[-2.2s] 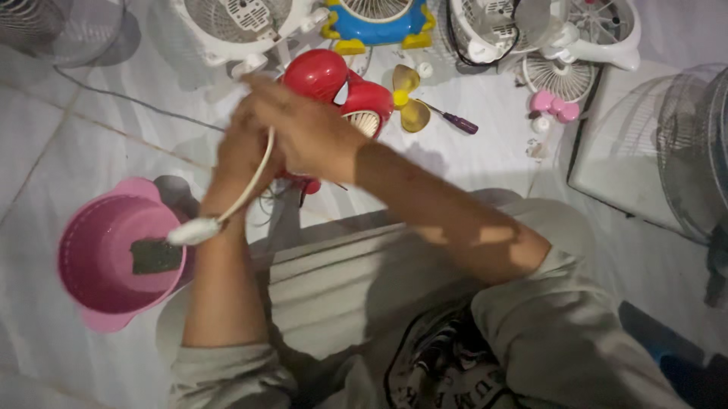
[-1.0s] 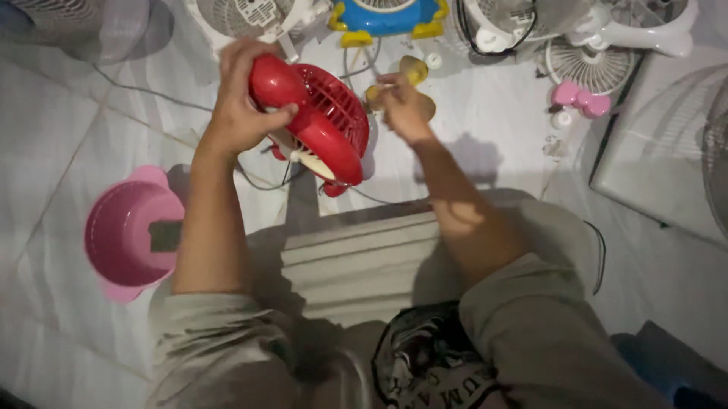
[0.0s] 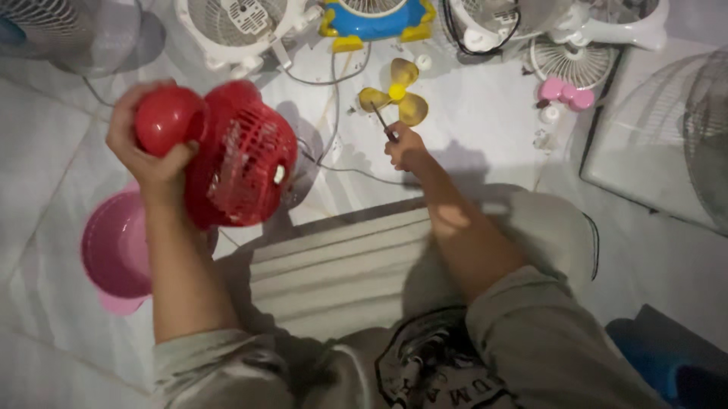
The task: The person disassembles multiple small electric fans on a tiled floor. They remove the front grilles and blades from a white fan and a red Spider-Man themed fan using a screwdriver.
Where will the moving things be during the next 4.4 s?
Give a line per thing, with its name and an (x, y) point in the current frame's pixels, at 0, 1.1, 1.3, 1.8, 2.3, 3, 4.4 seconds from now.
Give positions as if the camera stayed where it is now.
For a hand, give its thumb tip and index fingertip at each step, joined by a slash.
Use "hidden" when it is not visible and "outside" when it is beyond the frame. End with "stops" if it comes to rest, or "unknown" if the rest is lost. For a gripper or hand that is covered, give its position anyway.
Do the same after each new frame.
red Spider-Man fan: (231, 153) (212, 93) (218, 95) (222, 100) (216, 90) (211, 101) (192, 133)
purple-handled screwdriver: (387, 130) (351, 75) (342, 60) (342, 60) (342, 60) (342, 60) (353, 145)
large white fan housing: (242, 23) outside outside outside outside outside outside
yellow fan blade: (397, 92) (397, 92) (397, 92) (397, 92) (397, 92) (386, 47) (374, 1)
left hand: (184, 140)/(151, 92) (193, 116)/(165, 72) (188, 115)/(156, 70) (191, 121)/(160, 75) (182, 119)/(148, 81) (182, 127)/(152, 82) (143, 101)/(94, 74)
right hand: (387, 148)/(386, 134) (283, 28)/(276, 19) (319, 24)/(310, 12) (340, 2)/outside outside (380, 67)/(409, 26) (402, 142)/(411, 138)

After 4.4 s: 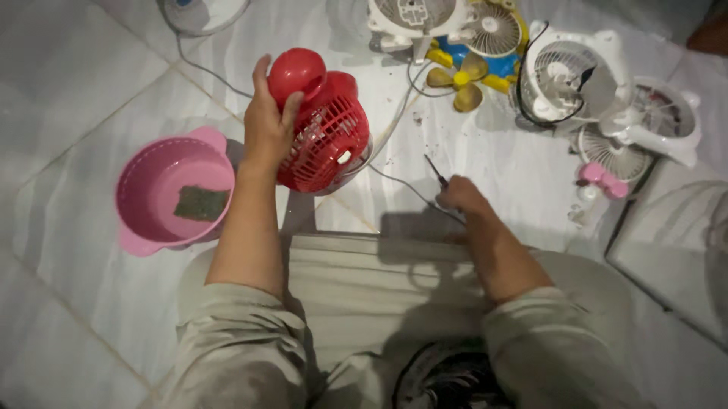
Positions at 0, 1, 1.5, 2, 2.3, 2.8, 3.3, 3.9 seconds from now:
red Spider-Man fan: (321, 127) (329, 135) (327, 131) (331, 132) (331, 116) (346, 112) stops
purple-handled screwdriver: (441, 181) (332, 85) (332, 83) (333, 84) (362, 87) (388, 89) (397, 89) (391, 87)
left hand: (302, 91)/(267, 59) (286, 73)/(275, 66) (294, 73)/(277, 59) (299, 73)/(281, 59) (309, 77)/(283, 59) (343, 96)/(345, 70) (334, 97)/(344, 93) (331, 96)/(345, 91)
right hand: (443, 198)/(450, 197) (349, 109)/(341, 102) (358, 105)/(348, 104) (359, 104)/(352, 100) (367, 117)/(359, 88) (369, 123)/(375, 115) (391, 120)/(391, 136) (394, 114)/(389, 131)

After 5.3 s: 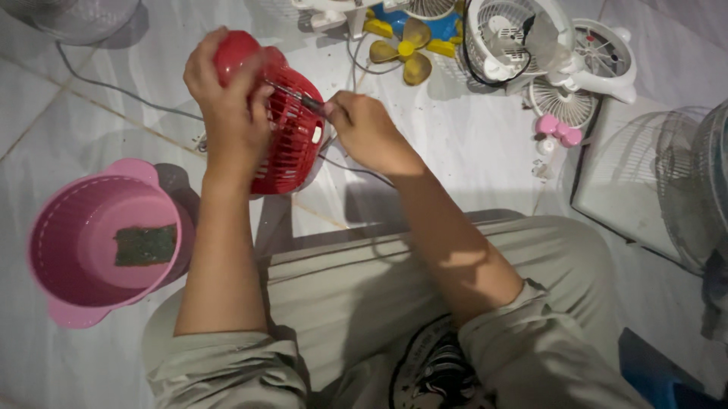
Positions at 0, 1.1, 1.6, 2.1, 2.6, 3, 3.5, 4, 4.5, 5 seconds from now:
red Spider-Man fan: (276, 123) hidden hidden (269, 149) (268, 140) (272, 141) (274, 143) (278, 142) (277, 145) (241, 130)
purple-handled screwdriver: (305, 101) hidden hidden (341, 129) (332, 117) (325, 119) (330, 122) (333, 121) (334, 124) (380, 107)
right hand: (321, 110)/(328, 105) (302, 134)/(302, 130) unknown

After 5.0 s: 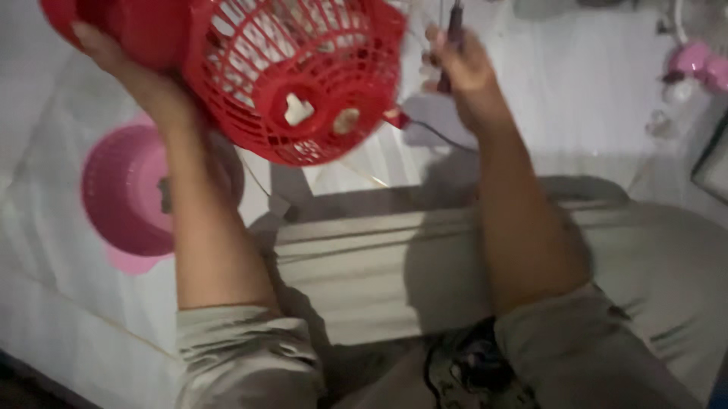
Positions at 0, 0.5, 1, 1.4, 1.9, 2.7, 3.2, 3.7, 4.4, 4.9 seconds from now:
red Spider-Man fan: (279, 62) (289, 59) (283, 64) (284, 67) (283, 68) (291, 73) (304, 77) (308, 76) (300, 78) (301, 81)
purple-handled screwdriver: (455, 23) (458, 20) (430, 34) (428, 35) (442, 29) (381, 60) (386, 67) (390, 60) (357, 134) (338, 112)
left hand: (90, 49)/(117, 2) (69, 66)/(103, 4) (73, 63)/(118, 17) (76, 65)/(118, 20) (66, 62)/(96, 18) (159, 39)/(161, 28) (279, 71)/(238, 23) (289, 69)/(239, 21) (256, 50)/(247, 36) (254, 50)/(248, 39)
right hand: (445, 38)/(440, 35) (419, 56)/(425, 37) (449, 46)/(443, 60) (443, 49)/(438, 60) (459, 42)/(454, 52) (394, 71)/(392, 73) (386, 80)/(393, 89) (393, 75)/(404, 66) (372, 144)/(366, 125) (357, 123)/(354, 108)

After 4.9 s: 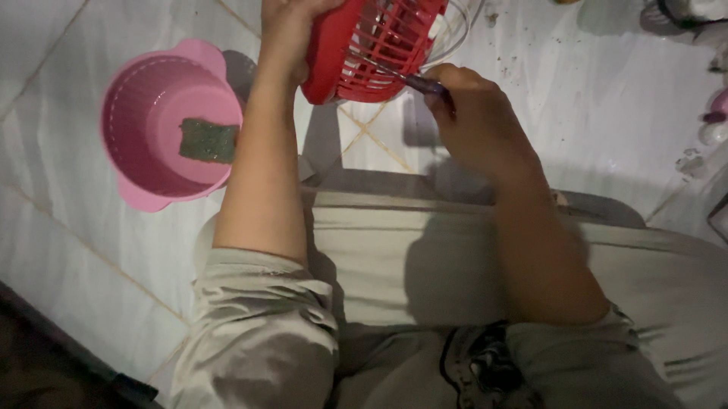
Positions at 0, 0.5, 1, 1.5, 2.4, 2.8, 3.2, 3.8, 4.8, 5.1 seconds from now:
red Spider-Man fan: (370, 43) (376, 41) (378, 40) (381, 34) (380, 21) (381, 22) (382, 19) (380, 18) outside (377, 2)
purple-handled screwdriver: (412, 81) (407, 81) (415, 78) (413, 79) (412, 83) (410, 82) (415, 80) (417, 79) (475, 44) (447, 97)
left hand: outside (338, 1)/outside outside outside (356, 23)/outside (354, 12)/outside (359, 9)/outside (352, 8)/outside (359, 77)/outside (352, 31)/outside
right hand: (430, 95)/(428, 80) (422, 97)/(427, 82) (425, 87)/(433, 75) (423, 87)/(432, 77) (426, 93)/(435, 79) (430, 90)/(436, 81) (432, 92)/(437, 76) (425, 92)/(440, 74) (479, 62)/(474, 60) (456, 113)/(452, 108)

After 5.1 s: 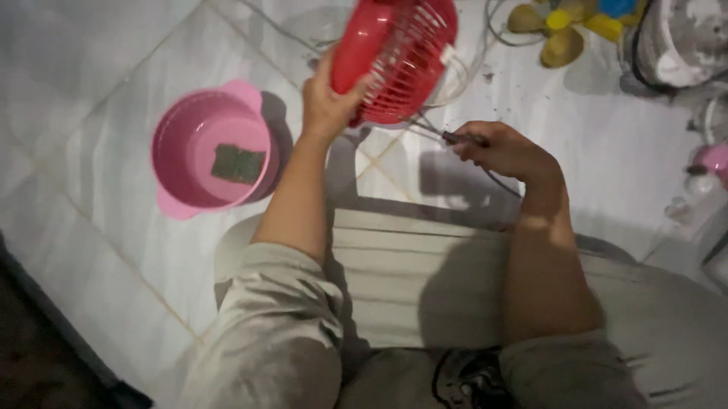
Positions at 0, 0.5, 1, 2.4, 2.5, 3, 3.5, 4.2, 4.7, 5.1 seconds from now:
red Spider-Man fan: (392, 57) (357, 45) (368, 42) (428, 60) (430, 56) (418, 53) (411, 50) (427, 48) (429, 45) (423, 47)
purple-handled screwdriver: (450, 137) (509, 127) (507, 138) stops
left hand: (370, 79)/(343, 44) (292, 33)/(309, 42) (454, 90)/(450, 67) (375, 111)/(381, 92) (379, 117)/(393, 103) (379, 128)/(392, 123) (379, 136)/(381, 132) (399, 120)/(403, 112) (396, 120)/(399, 113) (385, 132)/(398, 110)
right hand: (458, 151)/(455, 148) (508, 136)/(519, 131) (423, 81)/(444, 62) (409, 132)/(399, 115) (410, 136)/(402, 112) (411, 128)/(409, 122) (426, 126)/(416, 116) (424, 109)/(421, 106) (410, 123)/(402, 101) (418, 127)/(419, 99)

